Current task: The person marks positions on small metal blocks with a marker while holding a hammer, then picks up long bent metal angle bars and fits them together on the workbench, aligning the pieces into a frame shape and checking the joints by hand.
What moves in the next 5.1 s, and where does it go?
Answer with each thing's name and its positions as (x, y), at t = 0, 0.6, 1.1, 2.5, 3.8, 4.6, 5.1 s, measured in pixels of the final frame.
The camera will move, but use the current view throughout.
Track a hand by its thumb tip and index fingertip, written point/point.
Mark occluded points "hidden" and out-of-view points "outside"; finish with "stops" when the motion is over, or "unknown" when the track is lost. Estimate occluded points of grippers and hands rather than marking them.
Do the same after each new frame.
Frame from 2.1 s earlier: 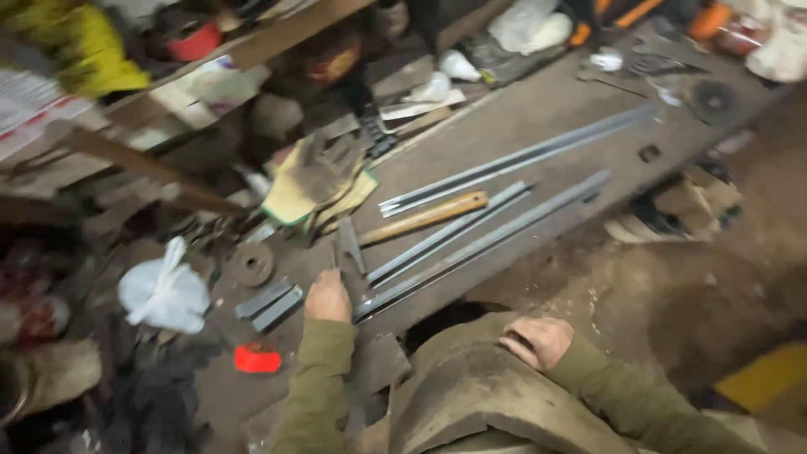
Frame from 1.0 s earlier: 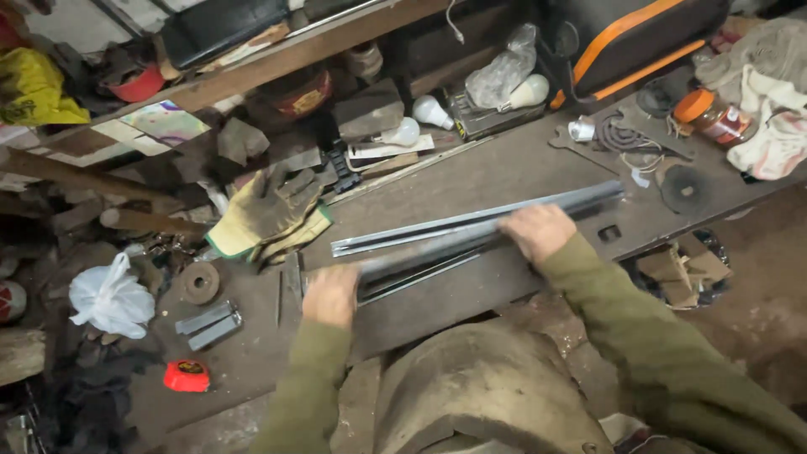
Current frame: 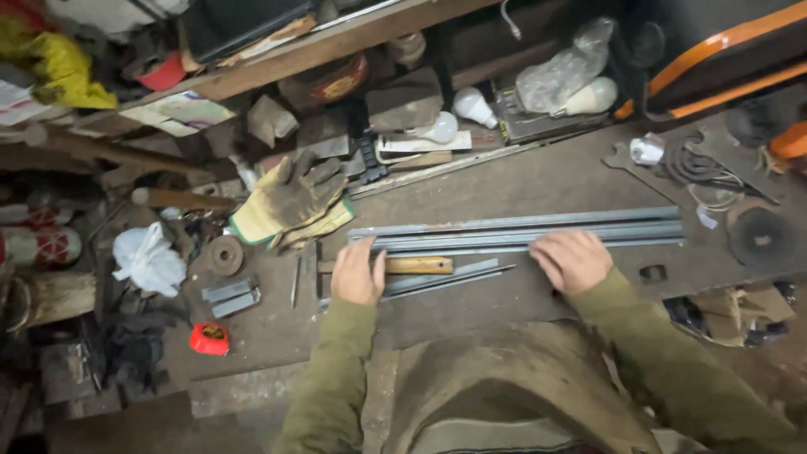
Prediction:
long steel angle bar: (514, 240) (514, 240) (514, 240) (514, 240) (514, 240) (517, 247) (597, 315)
shorter mitred steel angle bar: (419, 282) (415, 278) (416, 310) (430, 293) (398, 293) (380, 305) (377, 308)
left hand: (382, 253)/(371, 238) (398, 369)/(391, 364) (356, 388)/(348, 382) (357, 443)/(327, 398) (323, 339)/(318, 317) (310, 348)/(305, 330) (362, 324)/(359, 318)
right hand: (537, 259)/(534, 249) (417, 303)/(411, 289) (425, 328)/(428, 319) (345, 387)/(355, 365) (452, 359)/(453, 344) (510, 262)/(517, 248) (562, 334)/(577, 317)

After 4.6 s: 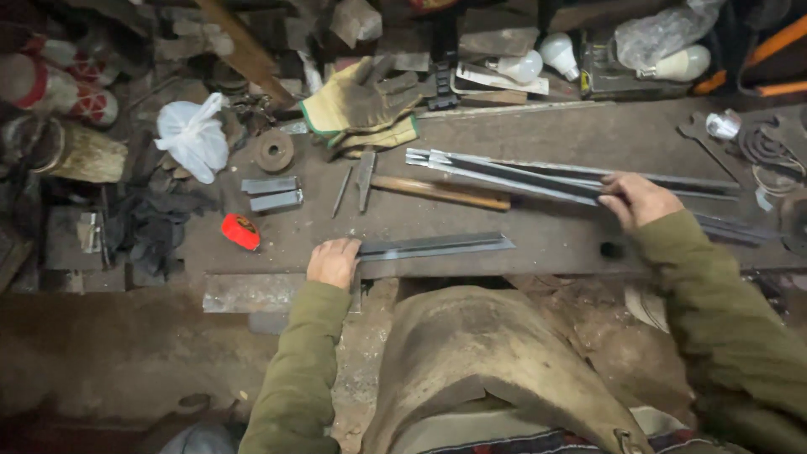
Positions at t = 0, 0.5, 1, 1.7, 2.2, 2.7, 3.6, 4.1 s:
long steel angle bar: (598, 197) (660, 279) (668, 255) (640, 252) stops
shorter mitred steel angle bar: (419, 248) (417, 251) (368, 269) (354, 273) (364, 263) (365, 262) (374, 262) (352, 254)
left hand: (358, 264)/(358, 245) (415, 252)/(412, 246) (373, 255)/(374, 250) (372, 285)/(368, 269) (367, 258)/(366, 253) (375, 274)/(378, 253) (382, 267)/(393, 246) (386, 273)/(387, 250)
right hand: (602, 201)/(608, 190) (628, 287)/(645, 273) (623, 266)/(632, 238) (606, 268)/(594, 242) (609, 272)/(596, 246) (606, 270)/(597, 245) stops

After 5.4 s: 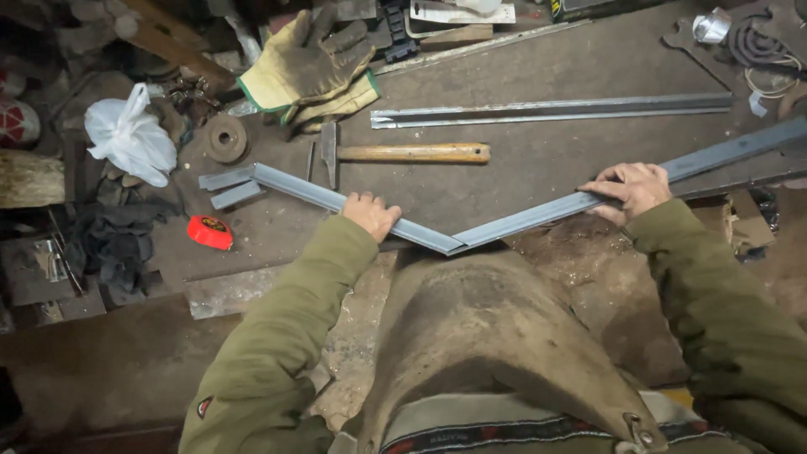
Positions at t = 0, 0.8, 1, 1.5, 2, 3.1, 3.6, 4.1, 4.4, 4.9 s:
long steel angle bar: (634, 184) (633, 180) (634, 176) (635, 179) (635, 173) (637, 163) (636, 164) (635, 163) (630, 165) (626, 168)
shorter mitred steel angle bar: (357, 209) (368, 215) (364, 218) (362, 222) (375, 218) (371, 210) stops
left hand: (386, 222)/(390, 217) (396, 227)/(403, 214) (393, 227)/(398, 214) (389, 232)/(393, 219) (404, 233)/(408, 221) (402, 225)/(402, 214) (403, 223)/(400, 216) stops
right hand: (597, 215)/(585, 191) (578, 214)/(570, 183) (562, 216)/(552, 193) (564, 220)/(553, 196) (563, 221)/(551, 197) (558, 212)/(553, 187) (562, 213)/(554, 189) (522, 232)/(522, 192) (495, 242)/(489, 213) (493, 240)/(486, 216)

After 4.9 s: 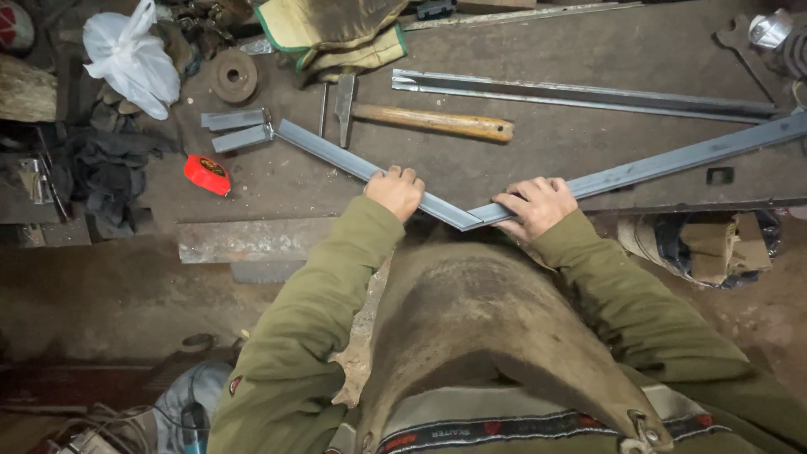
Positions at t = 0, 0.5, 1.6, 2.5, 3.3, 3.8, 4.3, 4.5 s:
right hand: (499, 224)/(496, 198) (494, 226)/(486, 202) stops

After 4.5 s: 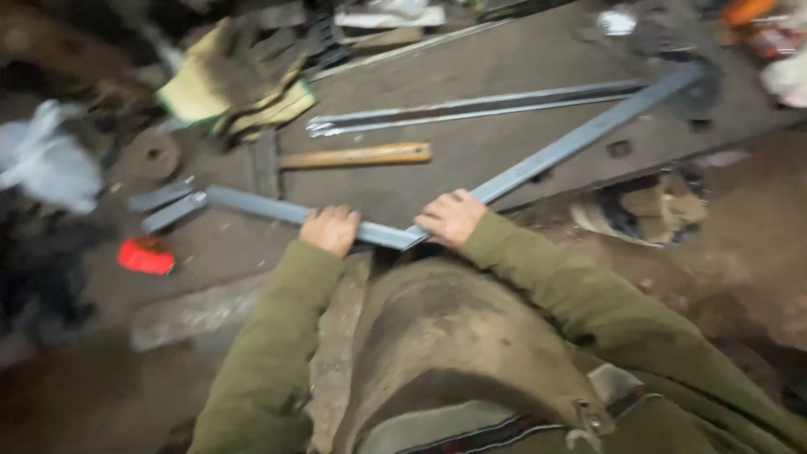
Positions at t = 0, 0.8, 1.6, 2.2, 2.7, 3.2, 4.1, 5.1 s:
long steel angle bar: (561, 149) (562, 150) (556, 153) (555, 153) (546, 167) stops
left hand: (350, 226)/(350, 224) (351, 227)/(351, 224) (355, 223)/(355, 220) (331, 252)/(327, 226) (375, 311)/(364, 304) (463, 359)/(459, 361) (480, 347)/(474, 347) (498, 387)/(484, 386)
right hand: (430, 243)/(417, 222) (420, 250)/(405, 231) (414, 249)/(399, 231) (417, 252)/(400, 218) (416, 282)/(409, 263) (500, 283)/(487, 273) (516, 293)/(505, 285) (508, 379)/(497, 373)

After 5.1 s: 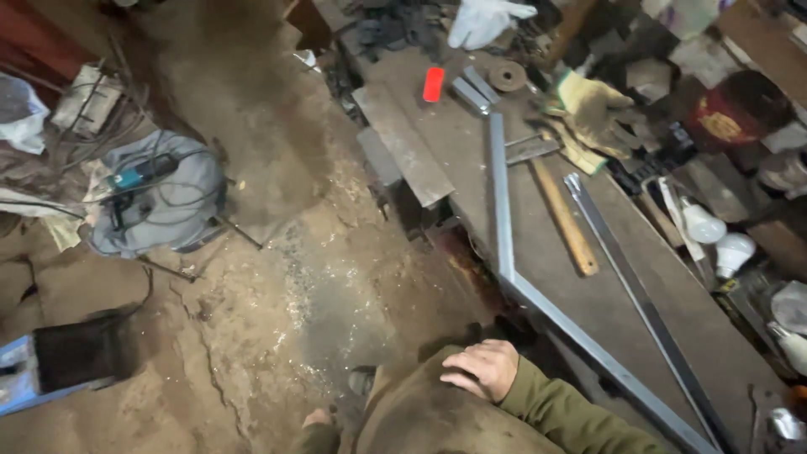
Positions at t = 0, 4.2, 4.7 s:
left hand: (341, 422)/(336, 407) outside outside
right hand: (446, 379)/(451, 365) outside outside

